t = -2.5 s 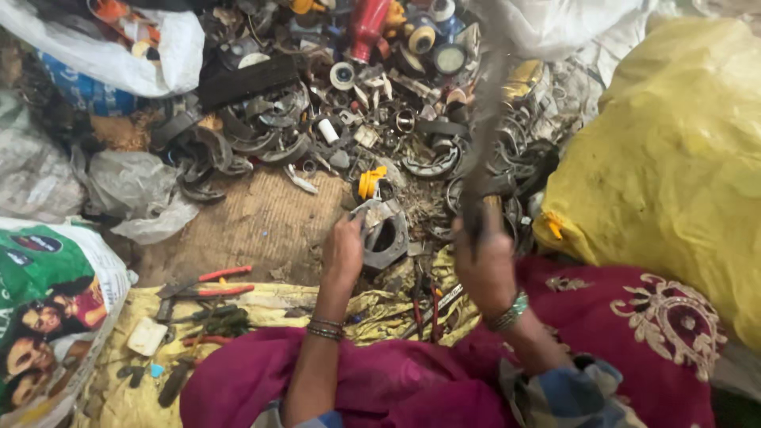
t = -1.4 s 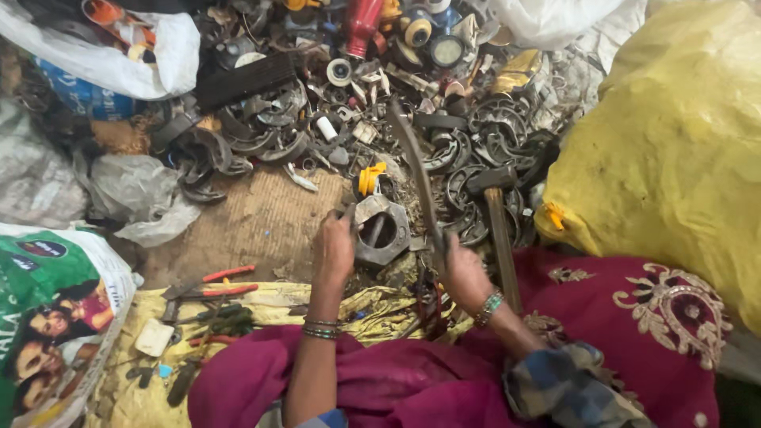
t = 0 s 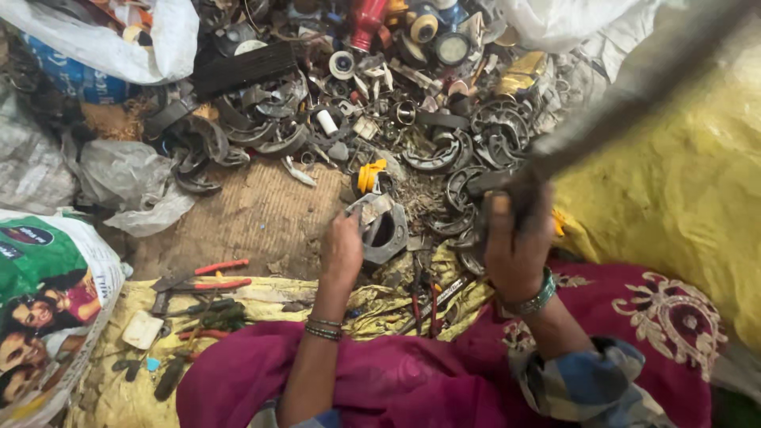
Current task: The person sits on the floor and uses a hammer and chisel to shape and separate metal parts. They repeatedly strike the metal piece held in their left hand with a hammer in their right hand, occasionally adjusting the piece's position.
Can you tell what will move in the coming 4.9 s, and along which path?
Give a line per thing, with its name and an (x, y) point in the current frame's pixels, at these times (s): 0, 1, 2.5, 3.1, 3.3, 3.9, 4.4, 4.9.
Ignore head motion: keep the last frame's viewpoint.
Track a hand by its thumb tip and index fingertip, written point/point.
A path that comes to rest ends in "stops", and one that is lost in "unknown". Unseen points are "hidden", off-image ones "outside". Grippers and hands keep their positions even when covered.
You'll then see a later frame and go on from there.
long curved steel machete: (606, 113) (411, 197) (609, 110) (552, 113) (426, 185) (428, 182) (633, 211) (490, 106)
right hand: (497, 215)/(503, 200) (423, 256)/(431, 249) (492, 215)/(507, 199) (473, 208)/(486, 198) (431, 246)/(438, 231) (431, 242)/(437, 221) (484, 219)/(495, 205) (461, 207)/(471, 202)

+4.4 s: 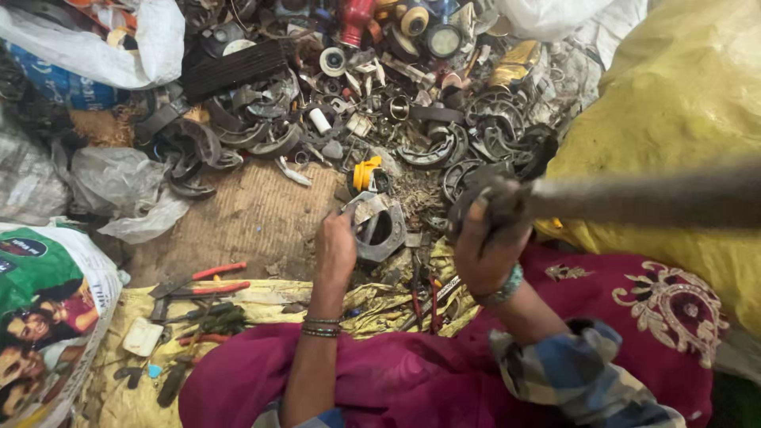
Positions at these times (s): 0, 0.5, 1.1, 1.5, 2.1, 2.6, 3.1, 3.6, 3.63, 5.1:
long curved steel machete: (630, 200) (484, 98) (481, 102) (406, 198) (401, 194) (404, 209) (625, 212) (542, 119) (608, 127) (395, 213)
left hand: (344, 219)/(350, 206) (342, 219)/(347, 209) (348, 219)/(354, 204) (348, 217)/(353, 208) (355, 215)/(352, 220) (356, 215)/(354, 225) (348, 221)/(351, 216) (342, 221)/(353, 205) (343, 221)/(353, 205) (350, 216)/(352, 216)
right hand: (481, 213)/(491, 198) (458, 201)/(468, 196) (455, 203)/(469, 190) (427, 247)/(436, 239) (429, 251)/(432, 233) (437, 253)/(437, 224) (468, 229)/(482, 208) (465, 208)/(472, 202) (465, 212)/(472, 205) (427, 250)/(434, 232)

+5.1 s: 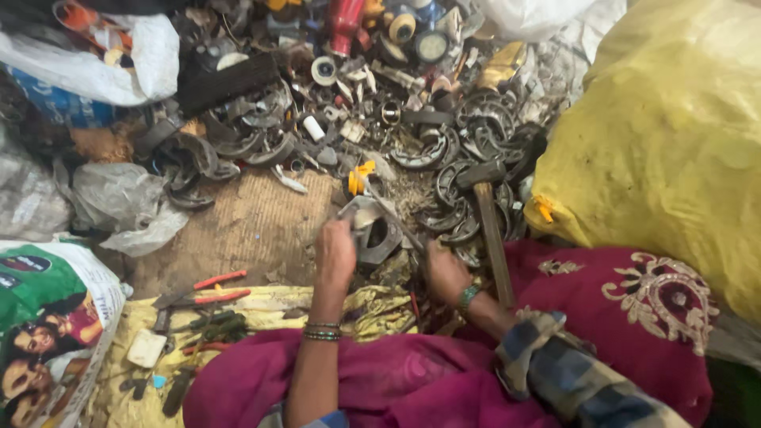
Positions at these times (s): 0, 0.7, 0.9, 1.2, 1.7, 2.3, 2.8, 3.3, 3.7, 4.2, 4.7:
long curved steel machete: (392, 216) (418, 211) (401, 127) (390, 194) (396, 189) (400, 213) (399, 215) (397, 215) (387, 202) (385, 196) (372, 191)
curved metal brake shoe: (361, 218) (355, 212) (361, 213) (361, 214) (357, 215) (327, 199) (334, 205) (342, 207) (344, 209) (348, 213) (353, 213)
left hand: (348, 221)/(350, 221) (334, 229)/(339, 221) (338, 226)/(343, 220) (340, 225)/(346, 219) (347, 229)/(346, 217) (336, 208)/(323, 193) (322, 203)/(330, 206) (331, 201)/(335, 208) (327, 200)/(326, 214) (331, 201)/(334, 218) (334, 202)/(333, 226)
right hand: (425, 252)/(431, 234) (429, 260)/(438, 252) (424, 230)/(432, 218) (422, 252)/(427, 250) (419, 260)/(427, 250) (412, 264)/(424, 255) (412, 268)/(417, 262) (411, 275)/(420, 270) (407, 265)/(415, 258) (408, 261)/(416, 245) (411, 267)/(410, 232)

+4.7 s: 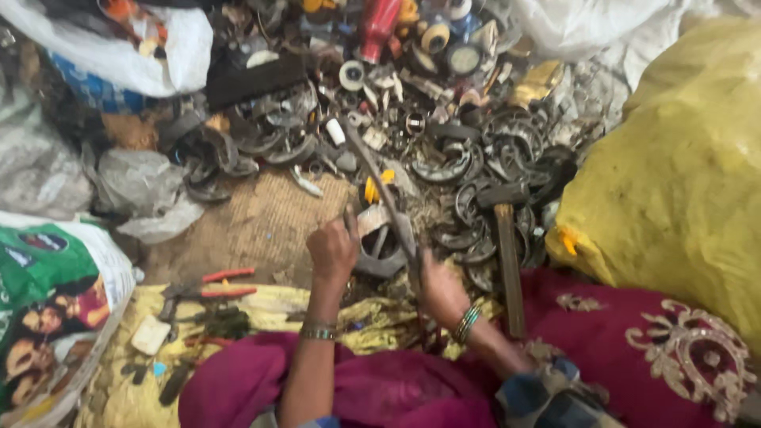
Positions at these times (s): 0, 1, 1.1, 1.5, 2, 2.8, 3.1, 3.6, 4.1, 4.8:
long curved steel machete: (389, 200) (404, 195) (415, 153) (388, 179) (393, 192) (446, 163) (411, 182) (421, 197) (419, 224) (487, 115)
left hand: (349, 208)/(346, 231) (350, 201)/(345, 227) (354, 204)/(348, 227) (355, 205)/(344, 226) (347, 204)/(343, 229) (351, 205)/(345, 229) (349, 201)/(344, 228) (351, 193)/(348, 219) (355, 193)/(352, 218) (360, 196)/(356, 222)
right hand: (421, 281)/(423, 245) (415, 252)/(425, 236) (424, 241)/(432, 233) (402, 245)/(415, 223) (408, 246)/(418, 237) (427, 254)/(437, 237) (430, 279)/(438, 260) (445, 276)/(453, 259) (446, 277)/(454, 247) (459, 246)/(464, 240)

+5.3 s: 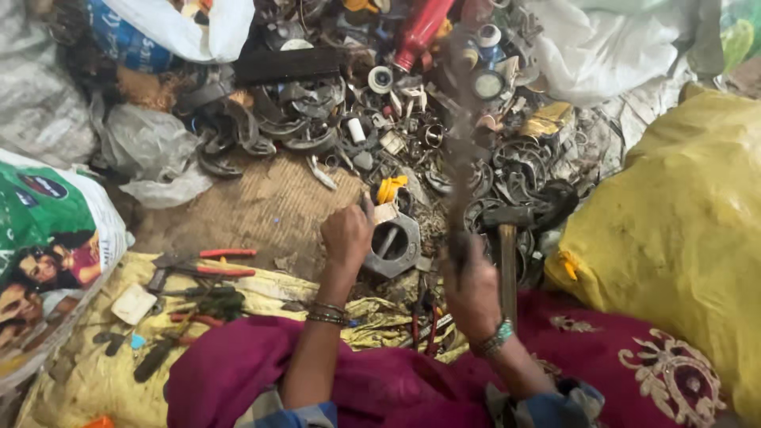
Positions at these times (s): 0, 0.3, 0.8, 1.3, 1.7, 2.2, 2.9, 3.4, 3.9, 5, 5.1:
long curved steel machete: (461, 149) (399, 211) (440, 204) (552, 196) (425, 233) (410, 237) (406, 232) (401, 231) (360, 241) (373, 249) (374, 242)
curved metal brake shoe: (380, 214) (380, 216) (381, 215) (372, 218) (360, 218) (337, 220) (339, 220) (340, 248) (353, 262) stops
left hand: (370, 199)/(358, 223) (372, 199)/(360, 223) (368, 198)/(357, 222) (363, 200)/(346, 220) (365, 213)/(356, 216) (331, 207)/(331, 207) (342, 228)/(337, 215) (355, 275)/(340, 267) (362, 293)/(354, 286) stops
right hand: (450, 257)/(461, 249) (426, 276)/(431, 266) (430, 263)/(443, 247) (450, 266)/(467, 257) (422, 302)/(426, 303) (402, 298)/(401, 295) (396, 294)/(398, 302) (398, 291)/(408, 284) (396, 305)/(402, 290) stops

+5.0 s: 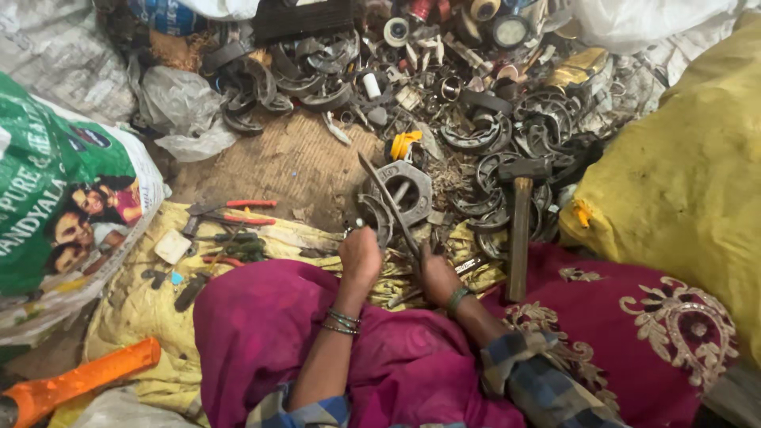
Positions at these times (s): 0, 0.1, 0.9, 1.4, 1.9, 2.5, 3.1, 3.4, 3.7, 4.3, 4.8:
long curved steel machete: (391, 208) (392, 202) (407, 167) (383, 191) (406, 167) (401, 199) (403, 172) (384, 198) (410, 176) (461, 173) (423, 188)
right hand: (415, 260)/(424, 242) (414, 259)/(423, 244) (416, 247)/(424, 237) (408, 256)/(420, 236) (416, 252)/(425, 240) (414, 254)/(420, 240) (416, 252)/(426, 239) (409, 255)/(417, 244) (417, 254)/(427, 241) (420, 245)/(431, 232) (416, 252)/(425, 243)

